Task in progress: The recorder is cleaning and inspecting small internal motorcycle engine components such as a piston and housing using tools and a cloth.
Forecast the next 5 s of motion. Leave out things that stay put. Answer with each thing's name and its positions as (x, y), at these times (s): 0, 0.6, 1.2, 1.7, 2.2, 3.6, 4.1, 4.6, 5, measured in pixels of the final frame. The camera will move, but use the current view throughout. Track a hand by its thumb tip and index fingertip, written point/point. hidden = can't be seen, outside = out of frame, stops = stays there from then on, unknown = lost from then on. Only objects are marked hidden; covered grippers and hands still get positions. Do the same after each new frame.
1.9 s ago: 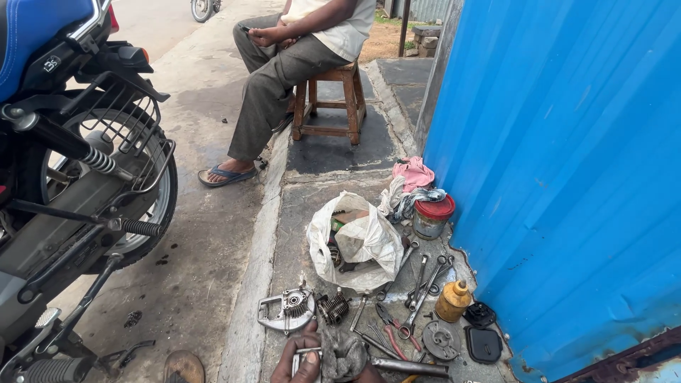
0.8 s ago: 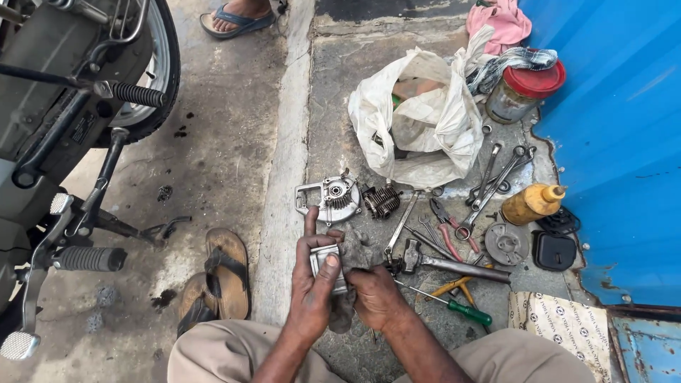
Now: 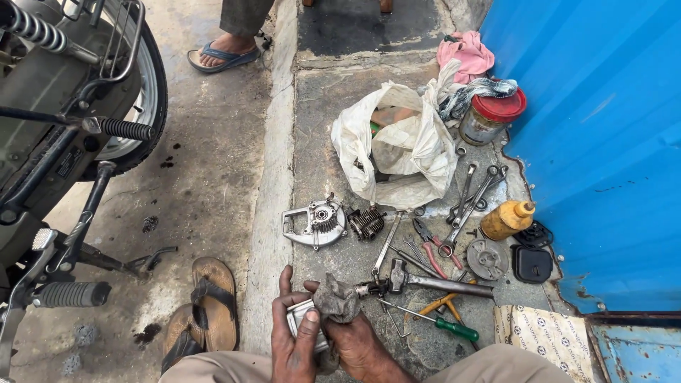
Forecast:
small silver engine housing with bearing: (308, 324) (324, 309) (330, 314) (305, 277) (305, 281) (297, 315) (311, 313) (292, 288) (304, 297)
greasy grey cloth: (336, 301) (340, 293) (344, 300) (345, 262) (298, 276) (307, 309) (307, 309) (328, 370) (322, 306)
left hand: (314, 311)/(311, 299) (330, 302)/(323, 294) (334, 304)/(328, 299) (298, 258)/(305, 249) (303, 260)/(312, 255) (290, 293)/(304, 288) (297, 292)/(312, 286) (275, 281)/(291, 268) (293, 286)/(311, 267)
right hand: (316, 313)/(308, 290) (328, 314)/(318, 314) (338, 325)/(334, 316) (342, 280)/(342, 268) (302, 308)/(313, 280) (357, 285)/(349, 258) (453, 184)/(440, 175) (337, 343)/(347, 318) (336, 307)/(337, 300)

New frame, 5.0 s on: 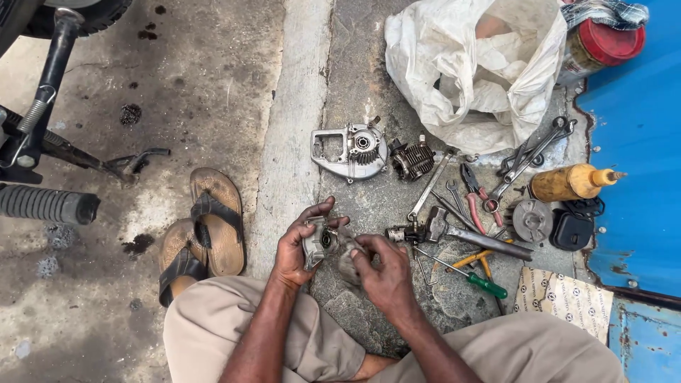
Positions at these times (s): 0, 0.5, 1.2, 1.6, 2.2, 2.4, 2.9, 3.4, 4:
small silver engine housing with bearing: (321, 240) (330, 243) (330, 245) (340, 237) (339, 239) (335, 244) (343, 249) (344, 244) (350, 244)
greasy grey cloth: (349, 259) (344, 265) (331, 277) (343, 275) (336, 272) (336, 272) (375, 240) (350, 282) (360, 288)
left hand: (312, 228)/(330, 205) (339, 232)/(338, 210) (326, 219)/(336, 212) (345, 244)/(344, 214) (337, 222)/(343, 210) (334, 222)/(342, 217) (330, 218)/(348, 212) (336, 224)/(345, 215) (346, 226)/(354, 219)
right hand: (356, 253)/(357, 246) (348, 239)/(343, 240) (334, 271)/(332, 256) (354, 248)/(355, 228) (349, 260)/(357, 233) (353, 264)/(347, 240) (388, 251)/(386, 233) (362, 291)/(357, 279) (452, 259)/(445, 262)

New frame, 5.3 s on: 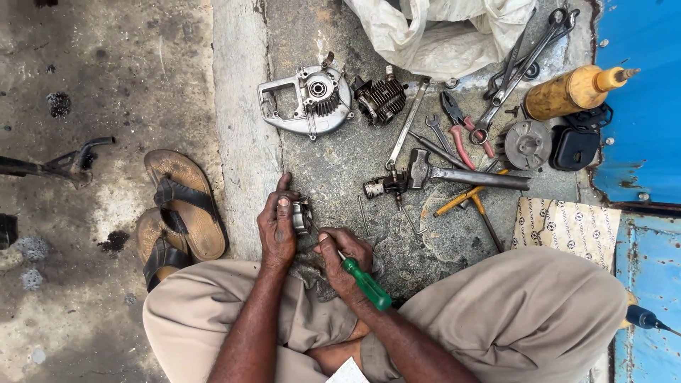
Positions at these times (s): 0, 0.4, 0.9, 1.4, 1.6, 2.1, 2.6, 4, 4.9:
green-handled screwdriver: (347, 263) (338, 267) (342, 261) (339, 259) (339, 255) (357, 244) (362, 226) (357, 234) (354, 244)
left hand: (284, 196)/(294, 192) (288, 194)/(295, 185) (289, 196)/(298, 192) (292, 194)/(301, 193) (293, 194)/(301, 193) (292, 191)/(303, 192) (292, 189)/(303, 191) (297, 185)/(305, 182) (305, 181)/(305, 187)
right hand: (324, 235)/(320, 230) (322, 237)/(318, 236) (325, 235)/(322, 237) (325, 233)/(324, 236) (323, 233)/(325, 236) (331, 230)/(325, 226) (333, 221)/(327, 214) (328, 228)/(324, 218) (336, 228)/(327, 223)

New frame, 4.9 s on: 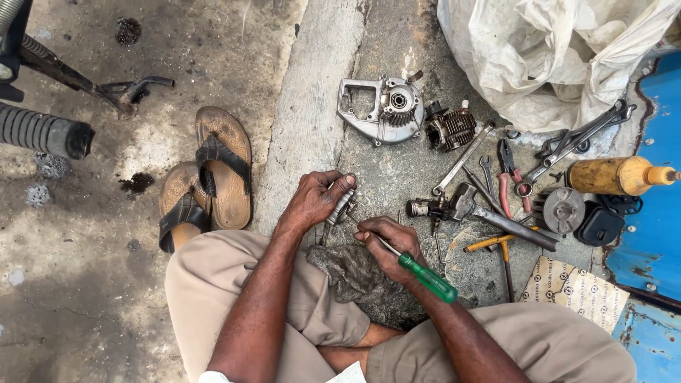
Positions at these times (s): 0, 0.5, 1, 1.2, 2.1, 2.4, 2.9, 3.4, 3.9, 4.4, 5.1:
green-handled screwdriver: (400, 256) (402, 258) (398, 259) (396, 263) (390, 264) (394, 268) (387, 270) (400, 264) (373, 271) stops

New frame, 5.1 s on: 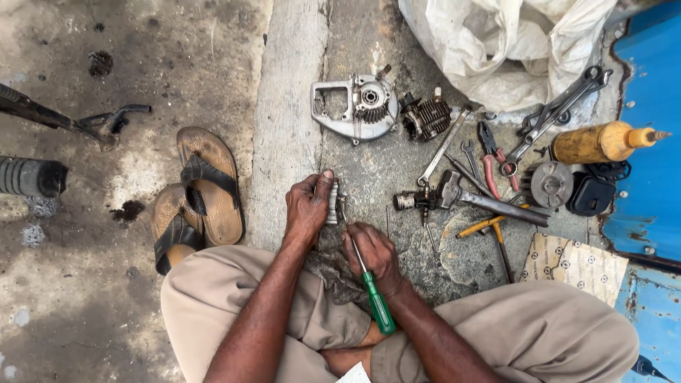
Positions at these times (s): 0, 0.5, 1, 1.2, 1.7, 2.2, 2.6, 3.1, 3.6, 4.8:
green-handled screwdriver: (366, 272) (369, 265) (368, 273) (366, 270) (365, 270) (367, 272) (372, 267) (393, 247) (393, 254) (412, 244)
left hand: (329, 172)/(333, 183) (329, 172)/(332, 182) (330, 171)/(334, 181) (329, 173)/(333, 186) (332, 172)/(335, 192) (332, 172)/(333, 189) (333, 174)/(335, 189) (342, 186)/(338, 191) (344, 189)/(343, 188) (330, 182)/(341, 183)
right hand: (347, 231)/(350, 225) (349, 230)/(352, 224) (348, 231)/(351, 226) (349, 231)/(351, 227) (349, 231)/(353, 228) (350, 232)/(353, 229) (351, 229)/(353, 228) (356, 228)/(358, 229) (357, 231)/(358, 231) (367, 228)/(362, 232)

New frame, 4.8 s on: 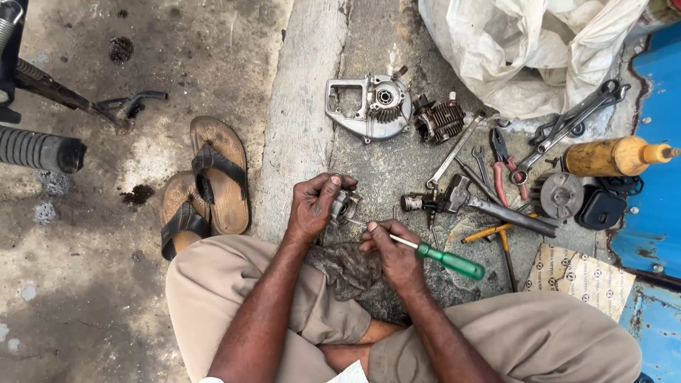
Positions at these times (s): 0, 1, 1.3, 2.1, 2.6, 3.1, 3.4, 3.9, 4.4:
small silver engine housing with bearing: (345, 206) (334, 231) (345, 209) (355, 205) (359, 207) (361, 209) (360, 207) (358, 206) (348, 200)
green-handled screwdriver: (418, 248) (384, 260) (410, 252) (424, 226) (428, 210) (425, 212) (430, 212) (433, 212) (399, 257)
left hand: (340, 181)/(351, 183) (337, 213)/(330, 205) (340, 211)/(346, 188) (351, 209)/(363, 183) (353, 216)/(369, 188) (353, 216)/(370, 190) (354, 215)/(370, 188) (351, 210)/(368, 185) (344, 196)/(356, 175)
right hand: (374, 229)/(368, 233) (355, 242)/(352, 234) (373, 228)/(371, 214) (382, 217)/(376, 213) (386, 214)/(381, 212) (383, 215)/(381, 214) (384, 214)/(383, 213) (384, 215)/(382, 215) (365, 229)/(368, 228)

